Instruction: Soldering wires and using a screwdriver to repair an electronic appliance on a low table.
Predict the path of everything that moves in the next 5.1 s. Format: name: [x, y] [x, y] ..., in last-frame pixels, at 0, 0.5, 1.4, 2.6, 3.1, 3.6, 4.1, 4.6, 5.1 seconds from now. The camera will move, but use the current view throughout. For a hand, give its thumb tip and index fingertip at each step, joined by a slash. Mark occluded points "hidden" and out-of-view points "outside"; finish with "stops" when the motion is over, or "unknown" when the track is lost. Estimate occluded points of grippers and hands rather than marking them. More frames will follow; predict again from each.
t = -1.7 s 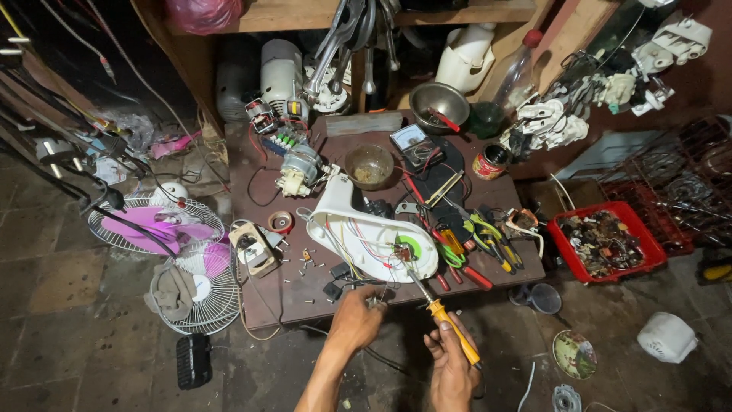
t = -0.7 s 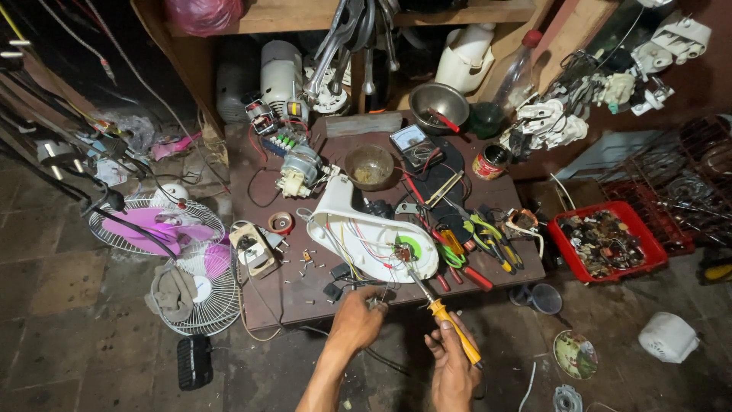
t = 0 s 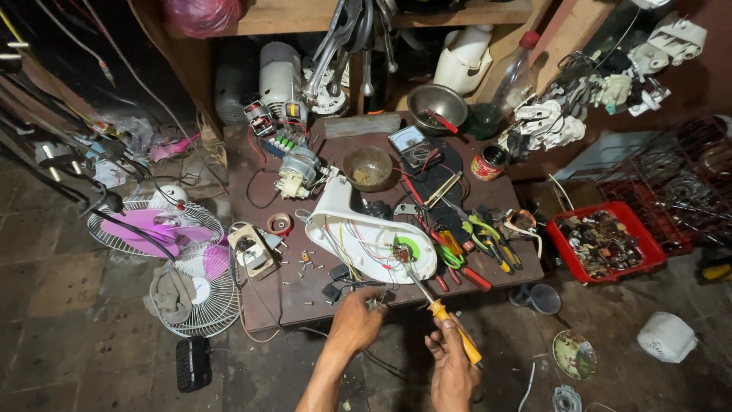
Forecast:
right hand: [450, 328]/[449, 317] [449, 327]/[449, 317] [445, 328]/[451, 316] [444, 327]/[449, 315] [456, 331]/[460, 311] [437, 328]/[444, 313] stops

